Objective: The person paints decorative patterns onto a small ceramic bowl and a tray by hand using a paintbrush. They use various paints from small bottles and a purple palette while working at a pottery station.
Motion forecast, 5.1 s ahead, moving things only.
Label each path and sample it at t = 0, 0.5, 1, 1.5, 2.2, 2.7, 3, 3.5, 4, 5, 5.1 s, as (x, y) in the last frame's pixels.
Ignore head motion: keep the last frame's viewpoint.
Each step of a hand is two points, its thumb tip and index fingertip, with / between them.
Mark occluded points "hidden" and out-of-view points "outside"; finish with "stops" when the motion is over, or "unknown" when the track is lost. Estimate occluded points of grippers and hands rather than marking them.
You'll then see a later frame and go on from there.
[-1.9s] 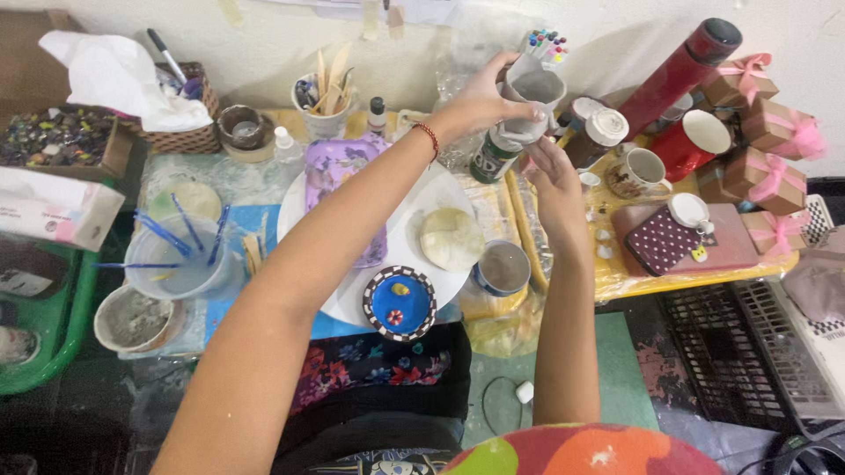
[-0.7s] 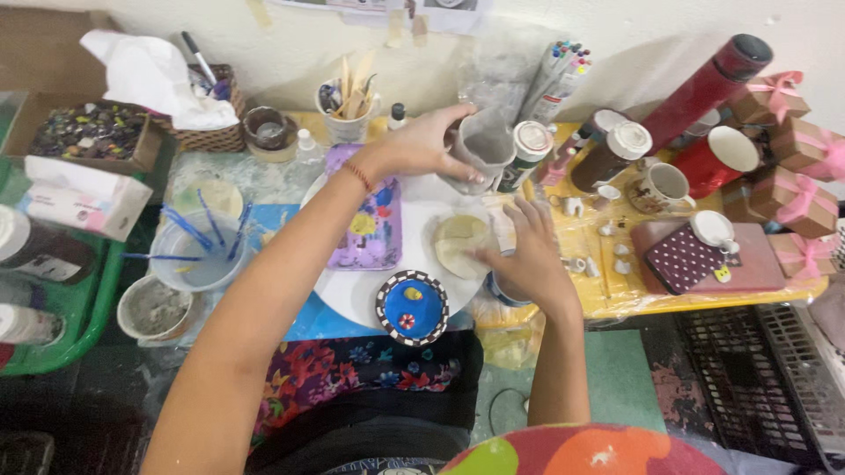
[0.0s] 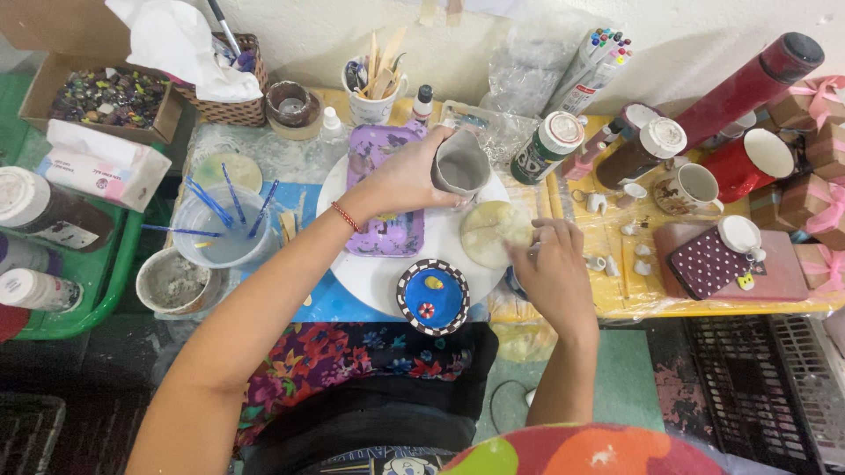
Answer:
grey clay cup: (459, 168) (458, 172) (463, 181) (463, 181) (468, 191) (455, 243) (443, 239) (361, 147) (286, 183) (246, 210) (263, 211)
yellow paintbrush: (285, 227) (285, 227) (285, 227) (285, 227) (285, 227) (285, 227) (285, 227) (285, 227) (285, 227) (311, 292) (313, 296)
left hand: (464, 205)/(455, 135) (452, 209)/(443, 142) (444, 203)/(438, 159) (451, 203)/(446, 156) (461, 221)/(477, 155) (431, 287)/(476, 203) (430, 288)/(456, 196) (390, 202)/(332, 97) (314, 247)/(255, 135) (285, 274)/(214, 169) (302, 274)/(235, 168)
right hand: (509, 249)/(535, 243) (524, 232)/(544, 212) (478, 212)/(488, 162) (483, 210)/(488, 163) (516, 195)/(515, 167) (484, 271)/(488, 254) (547, 222)/(534, 229) (473, 247)/(477, 219) (301, 325)/(293, 303) (312, 319)/(318, 323) (316, 331)/(325, 337)

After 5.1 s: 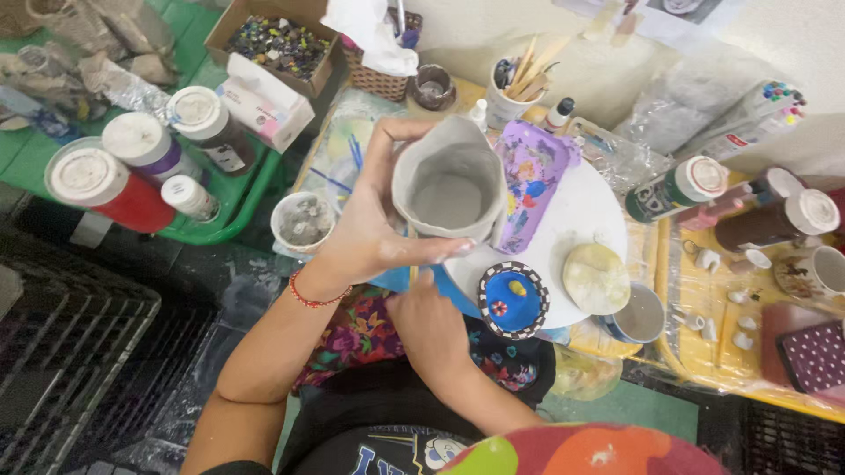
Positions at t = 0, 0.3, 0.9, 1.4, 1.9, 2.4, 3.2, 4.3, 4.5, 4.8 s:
grey clay cup: (449, 183) (542, 197) (614, 216) (602, 212) (596, 219) stops
yellow paintbrush: (413, 270) (568, 312) (666, 354) (668, 347) (640, 317) (601, 326) (573, 310) (549, 315) (547, 314) (533, 294)
left hand: (464, 251)/(438, 138) (550, 260)/(549, 141) (619, 260)/(631, 177) (605, 250)/(612, 174) (628, 306)/(646, 287) (601, 319)/(610, 308) (568, 306)/(589, 288) (544, 292)/(562, 284) (543, 289)/(555, 282) (514, 261)/(524, 253)
right hand: (408, 303)/(414, 312) (560, 365)/(569, 386) (652, 399)/(646, 408) (664, 377)/(638, 392) (620, 357)/(598, 368) (579, 357)/(555, 355) (553, 348)/(547, 334) (543, 338)/(544, 323) (541, 336)/(542, 322) (535, 327)/(549, 304)

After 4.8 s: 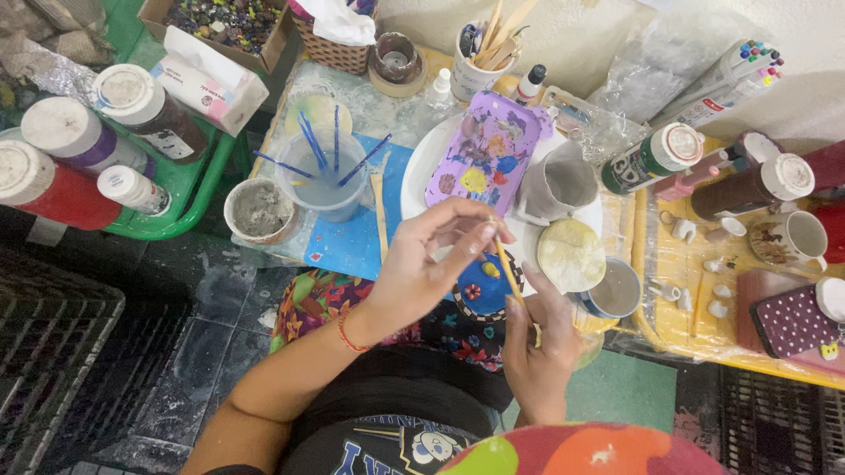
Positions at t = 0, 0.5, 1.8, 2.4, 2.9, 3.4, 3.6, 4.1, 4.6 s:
yellow paintbrush: (507, 268) hidden (369, 199) stops
purple paint palette: (483, 158) (483, 158) (509, 178) (509, 188) (508, 186) (494, 183) (505, 189) stops
left hand: (488, 233)/(499, 224) (429, 193)/(428, 186) (469, 234)/(474, 190) (474, 246)/(481, 204) (471, 244)/(474, 205) (466, 243)/(472, 196) (468, 248)/(476, 200) (466, 250)/(470, 224) (466, 250)/(469, 226)
right hand: (513, 299)/(527, 275) (518, 261)/(528, 240) (547, 254)/(540, 225) (545, 270)/(546, 242) (540, 274)/(542, 246) (526, 254)/(555, 229) (485, 254)/(508, 235) (488, 248)/(496, 235) (487, 246)/(497, 227)

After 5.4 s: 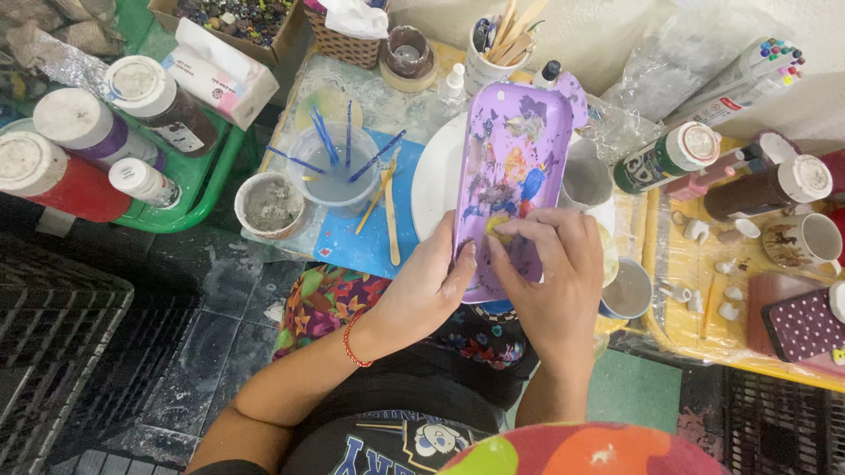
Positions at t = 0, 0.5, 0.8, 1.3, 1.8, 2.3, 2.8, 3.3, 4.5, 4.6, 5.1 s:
purple paint palette: (512, 193) (512, 195) (513, 200) (515, 206) (523, 210) (515, 211) (515, 214) (512, 216) (512, 216) (509, 217) (505, 221)
left hand: (475, 246)/(478, 218) (471, 252)/(475, 225) (469, 253)/(479, 217) (472, 277)/(483, 217) (474, 287)/(490, 225) (483, 290)/(484, 218) (481, 296)/(487, 225) (478, 293)/(485, 231) (432, 247)/(437, 180) (431, 243)/(443, 242) (468, 249)/(462, 236)
right hand: (496, 241)/(512, 226) (513, 237)/(519, 226) (545, 227)/(548, 220) (558, 239)/(582, 207) (566, 245)/(591, 215) (559, 248)/(584, 216) (560, 253)/(585, 218) (555, 254)/(583, 222) (552, 254)/(578, 220) (551, 254)/(575, 222) (544, 259)/(570, 228)

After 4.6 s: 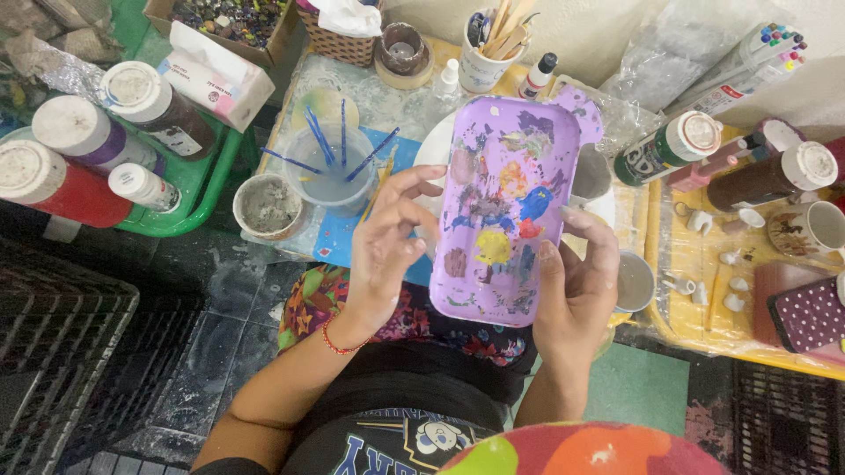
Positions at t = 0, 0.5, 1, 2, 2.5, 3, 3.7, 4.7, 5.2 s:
left hand: (423, 239)/(436, 237) (462, 244)/(456, 231) (457, 233)/(470, 220) (466, 247)/(467, 185) (464, 244)/(467, 181) (465, 244)/(465, 183) stops
right hand: (548, 247)/(571, 214) (541, 253)/(566, 221) (543, 254)/(571, 223) (517, 250)/(525, 234) (520, 242)/(528, 229) (533, 253)/(535, 231) (535, 270)/(559, 275) (519, 263)/(535, 236) (502, 255)/(524, 229)

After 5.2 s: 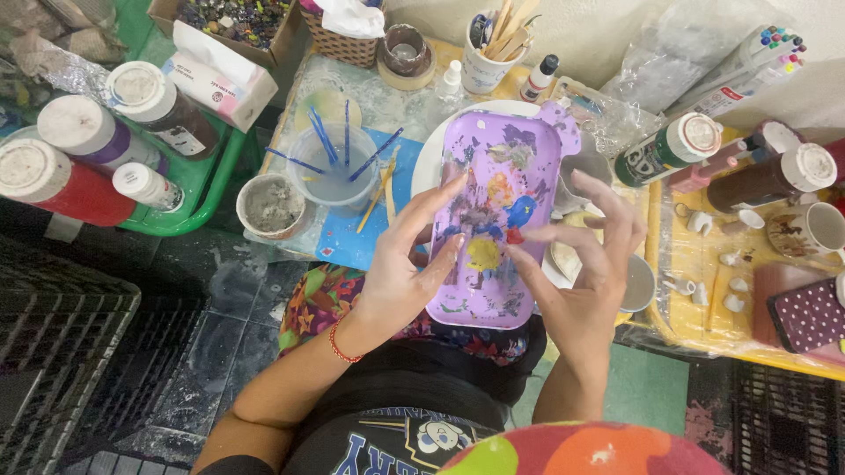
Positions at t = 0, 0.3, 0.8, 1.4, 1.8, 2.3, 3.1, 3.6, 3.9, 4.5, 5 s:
purple paint palette: (494, 219) (495, 219) (497, 217) (569, 146) (483, 168) (465, 169) (491, 203) (498, 220) (499, 223) (508, 245) (504, 245)
left hand: (463, 242)/(462, 181) (463, 242)/(466, 180) (466, 238)/(469, 170) (529, 153)/(549, 90) (450, 174)/(458, 116) (427, 167)/(436, 110) (449, 196)/(464, 135) (457, 209)/(472, 147) (458, 212)/(473, 150) (463, 230)/(479, 168) (460, 234)/(472, 167)
right hand: (505, 255)/(527, 228) (499, 261)/(504, 210) (524, 248)/(533, 198) (658, 208)/(636, 195) (621, 216)/(617, 221) (612, 230)/(617, 232) (631, 261)/(627, 255) (642, 283)/(630, 276) (638, 284)/(629, 276) (549, 213)/(570, 224) (537, 233)/(556, 239)

